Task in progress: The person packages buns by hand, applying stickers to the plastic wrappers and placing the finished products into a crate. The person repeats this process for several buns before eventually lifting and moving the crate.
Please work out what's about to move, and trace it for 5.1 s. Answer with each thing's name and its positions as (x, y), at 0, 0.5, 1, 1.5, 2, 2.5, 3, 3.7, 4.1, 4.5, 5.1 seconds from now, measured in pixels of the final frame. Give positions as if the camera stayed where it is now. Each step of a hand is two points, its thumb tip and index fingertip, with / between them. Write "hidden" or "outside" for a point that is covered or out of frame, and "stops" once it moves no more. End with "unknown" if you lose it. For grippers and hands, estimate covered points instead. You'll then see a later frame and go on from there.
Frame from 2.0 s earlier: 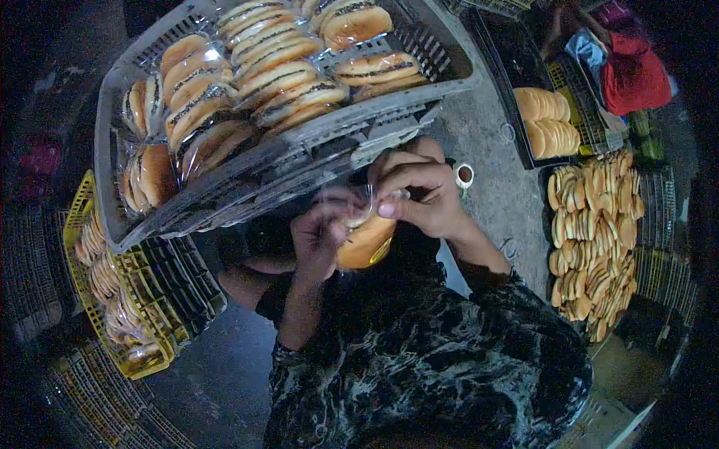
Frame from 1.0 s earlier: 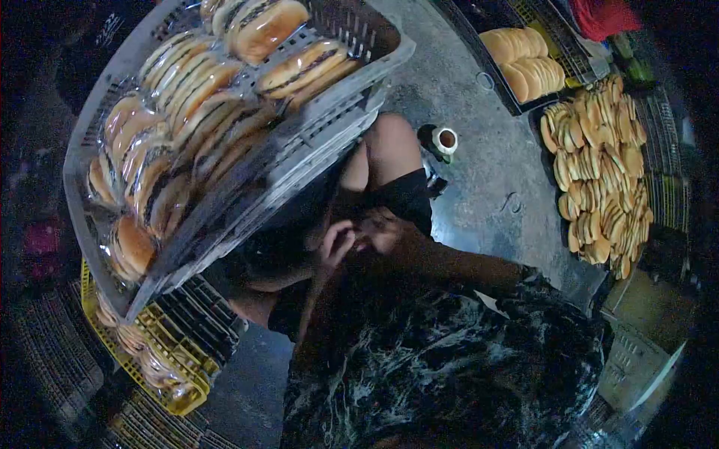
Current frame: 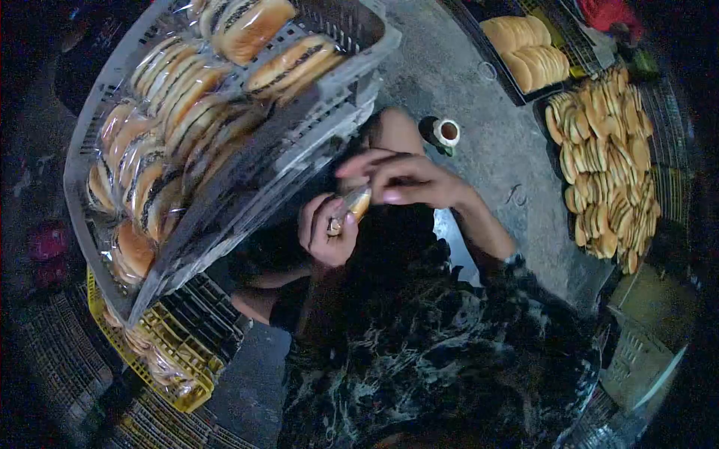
wrapped filled bun: (352, 209) (324, 200) outside (260, 53) stops
wrapped filled bun: (257, 30) (257, 30) (262, 21) (266, 13) (357, 170) (317, 268) (324, 270) (341, 260) (360, 244) (342, 222) (341, 221)
left hand: (348, 209)/(335, 197) (285, 217)/(280, 195) unknown
right hand: (388, 203)/(381, 200) (316, 217)/(298, 194) (437, 131)/(408, 106) (405, 160)/(383, 151) (398, 189)/(361, 148) (324, 218)/(318, 229) (295, 258)/(285, 243) (338, 253)/(329, 245) (382, 196)/(391, 184) (440, 183)/(444, 181) (331, 185)/(319, 178)

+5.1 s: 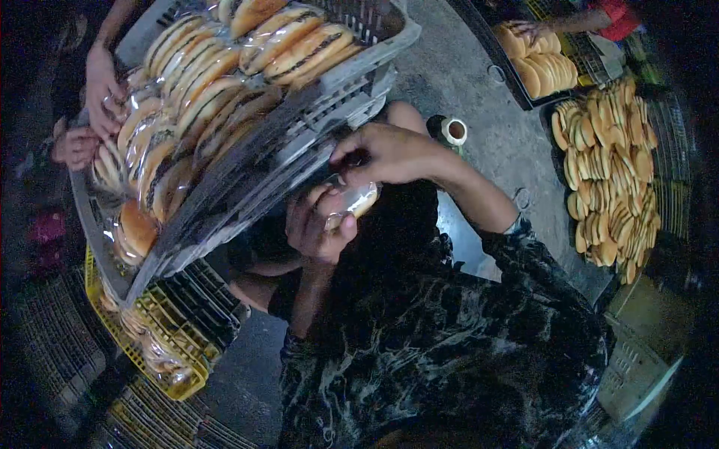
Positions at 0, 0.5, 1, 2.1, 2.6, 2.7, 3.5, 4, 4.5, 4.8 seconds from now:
wrapped filled bun: (353, 205) (221, 70) (282, 21) (269, 17) stops
wrapped filled bun: (256, 10) (256, 10) (248, 5) (345, 219) (350, 238) (346, 236) (361, 240) (366, 206) (347, 195) (357, 195)
left hand: (351, 212)/(335, 191) (160, 82)/(167, 77) (284, 21)/(262, 7) (295, 251)/(284, 182) (292, 239)/(299, 221) (294, 223)/(308, 221) (350, 236)/(348, 230) (367, 208)/(365, 197) (337, 189)/(323, 177) (384, 215)/(357, 179)
right hand: (346, 167)/(334, 160) (333, 64)/(331, 17) outside (371, 156)/(358, 167) (322, 214)/(304, 191) (313, 224)/(298, 203) (363, 236)/(356, 231) (435, 173)/(441, 167) (442, 159)/(445, 168) (352, 166)/(341, 147)

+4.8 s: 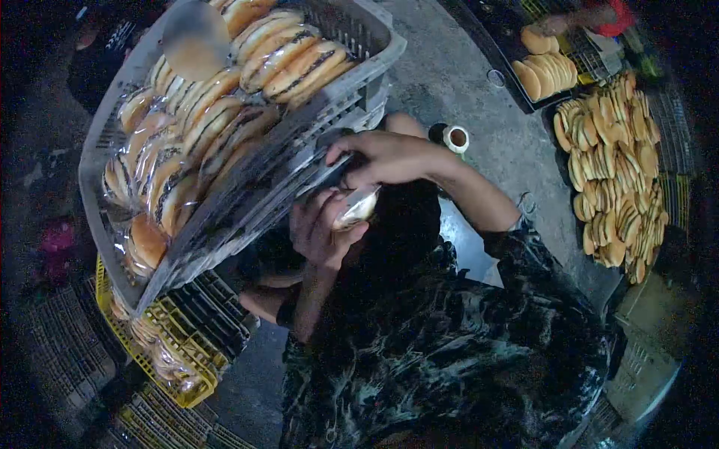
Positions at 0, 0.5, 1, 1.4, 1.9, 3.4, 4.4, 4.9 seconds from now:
wrapped filled bun: (356, 208) (221, 95) (258, 24) stops
wrapped filled bun: (246, 11) (246, 11) (253, 1) outside (351, 243) (342, 251) (363, 232) (353, 212)
left hand: (378, 227)/(349, 193) (131, 109)/(135, 88) outside (229, 10)/outside (340, 272)/(296, 223) (303, 245)/(293, 236) (341, 237)/(339, 231) (339, 204)/(330, 198)
right hand: (347, 180)/(337, 162) (319, 128)/(315, 71) (320, 18)/outside outside (341, 198)/(340, 193) (295, 231)/(298, 224) (441, 181)/(444, 173) (425, 174)/(421, 175)

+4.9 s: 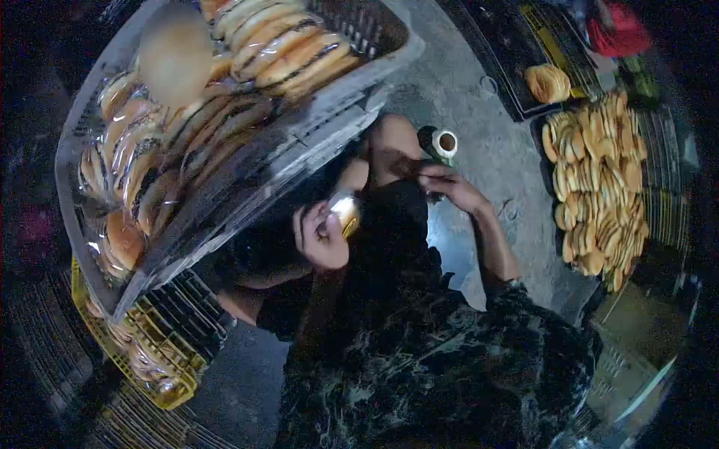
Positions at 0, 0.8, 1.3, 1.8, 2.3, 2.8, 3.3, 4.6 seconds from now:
wrapped filled bun: (343, 217) outside outside outside stops
wrapped filled bun: hidden hidden outside outside (372, 194) (332, 254) (348, 265) (335, 231)
right hand: (422, 182)/(416, 182) (347, 46)/(330, 9) outside unknown

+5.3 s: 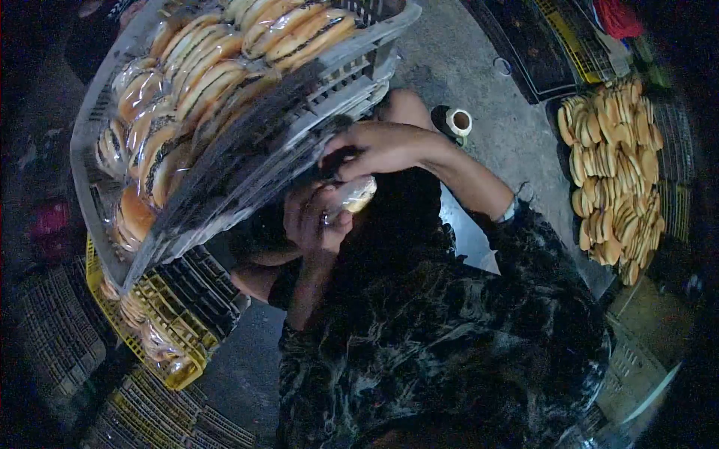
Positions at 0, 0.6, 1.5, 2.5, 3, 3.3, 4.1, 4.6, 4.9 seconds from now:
wrapped filled bun: (352, 198) hidden outside stops
wrapped filled bun: (166, 174) hidden hidden (168, 185) (245, 240) (288, 229) (326, 247) (347, 233) (356, 228)
right hand: (342, 168)/(327, 166) (302, 0)/outside (307, 1)/outside (277, 148)/(270, 120) (265, 263)/(250, 236) (269, 221)/(271, 220) (276, 228)/(271, 219) (324, 215)/(318, 208) (365, 220)/(356, 209)

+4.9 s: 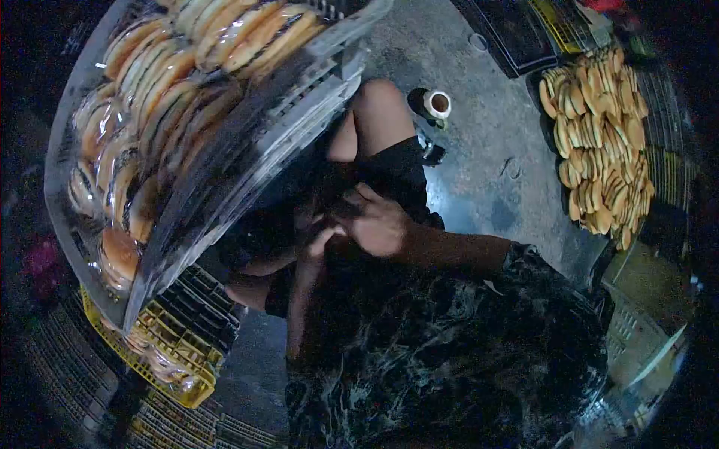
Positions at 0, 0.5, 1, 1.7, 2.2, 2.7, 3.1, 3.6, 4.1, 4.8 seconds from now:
wrapped filled bun: (343, 233) (361, 205) (322, 202) (159, 262) (135, 236) (152, 234) stops
wrapped filled bun: (143, 206) (143, 206) (143, 206) (143, 206) (120, 207) (205, 290) (249, 260) (299, 297) (319, 267) (348, 216)
left hand: (344, 227)/(344, 222) (329, 208)/(318, 197) (297, 220)/(288, 208) (117, 324)/(118, 300) (132, 288)/(131, 261) (216, 353)/(188, 298) (249, 316)/(212, 260) (267, 285)/(245, 268) (265, 261)/(251, 255) (352, 204)/(350, 192)
right hand: (351, 231)/(340, 219) (420, 146)/(418, 137) (405, 162)/(395, 158) (184, 299)/(164, 272) (130, 211)/(127, 202) (211, 329)/(195, 278) (233, 322)/(248, 311) (244, 296)/(236, 281) (261, 256)/(261, 249) (416, 127)/(428, 116)

